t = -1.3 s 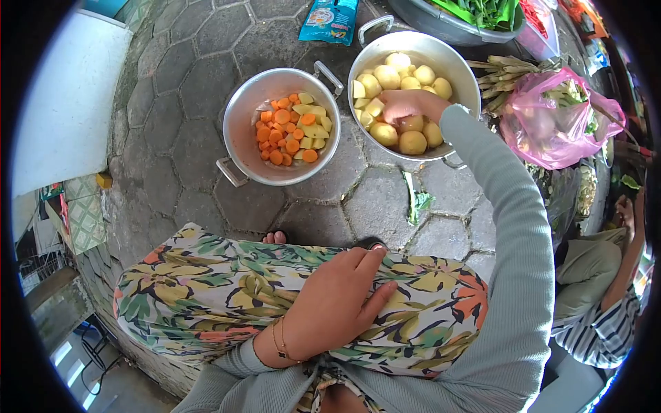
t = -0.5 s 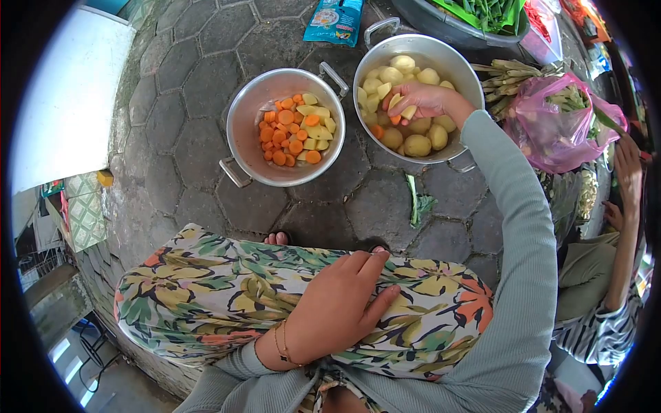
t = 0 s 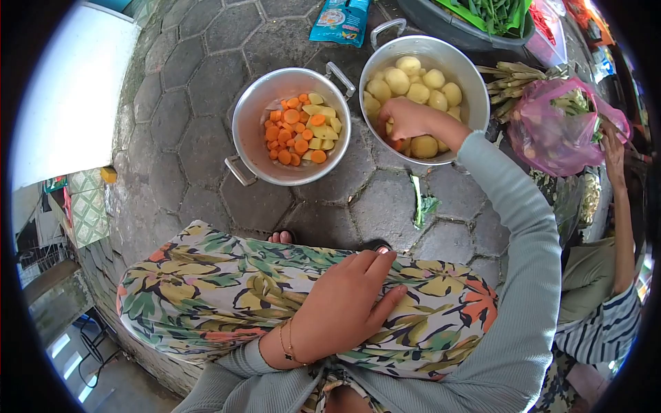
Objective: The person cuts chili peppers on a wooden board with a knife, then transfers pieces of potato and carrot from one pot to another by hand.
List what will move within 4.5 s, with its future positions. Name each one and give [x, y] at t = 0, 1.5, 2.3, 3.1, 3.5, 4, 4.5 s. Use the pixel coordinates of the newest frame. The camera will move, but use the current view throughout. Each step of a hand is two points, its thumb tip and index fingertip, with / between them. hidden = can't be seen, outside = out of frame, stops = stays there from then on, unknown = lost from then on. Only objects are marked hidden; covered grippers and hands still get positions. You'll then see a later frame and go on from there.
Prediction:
orange carrot slice: hidden hidden hidden [398, 102] [358, 103] [273, 132] [273, 132]
right hand: [395, 139]/[386, 134] [399, 79]/[402, 93] [396, 113]/[393, 107] [402, 105]/[401, 107] [372, 106]/[377, 96] [408, 121]/[405, 120] [409, 121]/[407, 116]

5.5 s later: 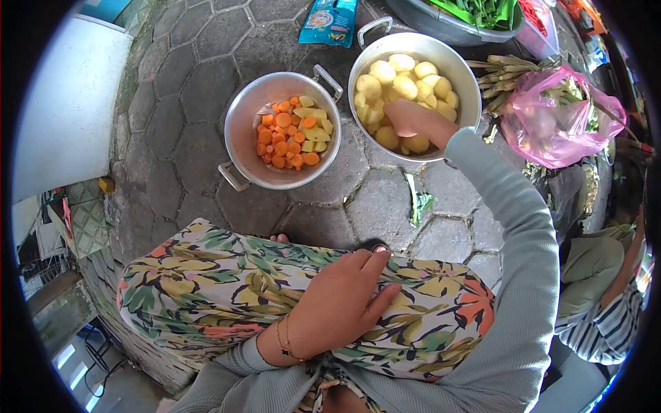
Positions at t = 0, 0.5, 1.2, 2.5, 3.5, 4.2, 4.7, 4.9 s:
orange carrot slice: hidden hidden hidden hidden [396, 117] [288, 115] hidden hidden
left hand: [395, 289]/[386, 255] [392, 295]/[380, 260] [387, 295]/[380, 258] [389, 282]/[378, 245] [390, 290]/[380, 253] [387, 282]/[373, 246] [390, 286]/[378, 250] [389, 290]/[378, 252]
right hand: [397, 124]/[393, 120] [394, 138]/[392, 126] [400, 150]/[393, 146] [383, 126]/[383, 117] [401, 118]/[397, 114] [394, 100]/[395, 98] [388, 131]/[392, 127] [397, 135]/[387, 127]

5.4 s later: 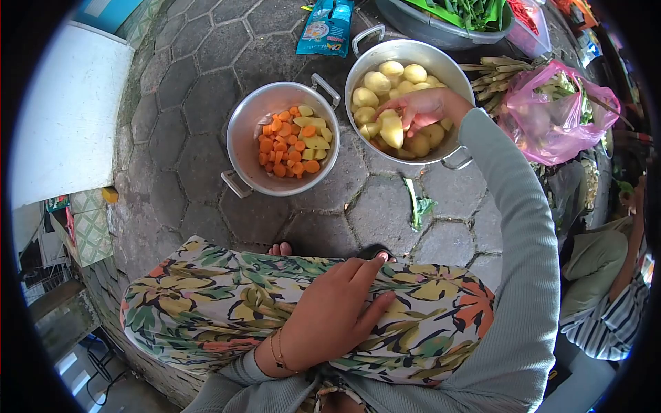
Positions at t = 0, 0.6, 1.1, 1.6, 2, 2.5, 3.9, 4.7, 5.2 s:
orange carrot slice: hidden [370, 142] [366, 138] [379, 103] hidden hidden hidden hidden hidden
left hand: [390, 298]/[381, 261] [397, 292]/[383, 255] [394, 282]/[382, 248] unknown
right hand: [401, 128]/[378, 119] [424, 91]/[404, 86] [377, 142]/[370, 140] [381, 116]/[385, 120] [383, 127]/[390, 132] [390, 152]/[393, 151] [355, 120]/[353, 123] [392, 121]/[388, 123] [396, 149]/[395, 145]

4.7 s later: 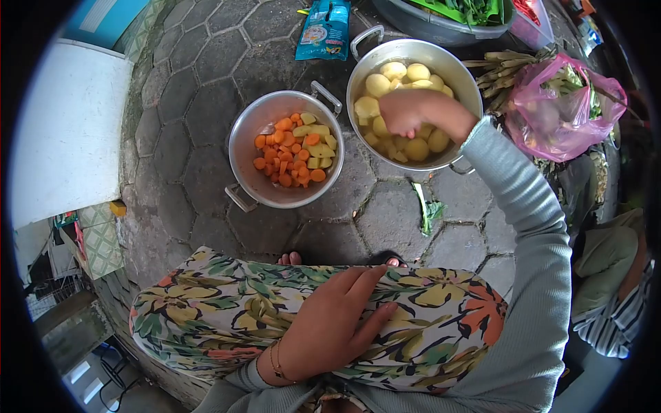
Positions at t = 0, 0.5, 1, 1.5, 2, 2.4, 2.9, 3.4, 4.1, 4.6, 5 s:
left hand: [392, 308]/[383, 268] [391, 312]/[382, 271] [398, 320]/[388, 278] [398, 315]/[388, 276] [402, 315]/[391, 277] [398, 311]/[387, 272] [393, 301]/[377, 264] stops
right hand: [396, 125]/[392, 127] [403, 152]/[402, 148] [413, 142]/[416, 140] [406, 116]/[404, 109] [395, 126]/[389, 107] [396, 120]/[391, 122] [404, 70]/[401, 69] [430, 86]/[431, 89] [428, 102]/[425, 100] [428, 134]/[422, 137] [421, 113]/[411, 119]

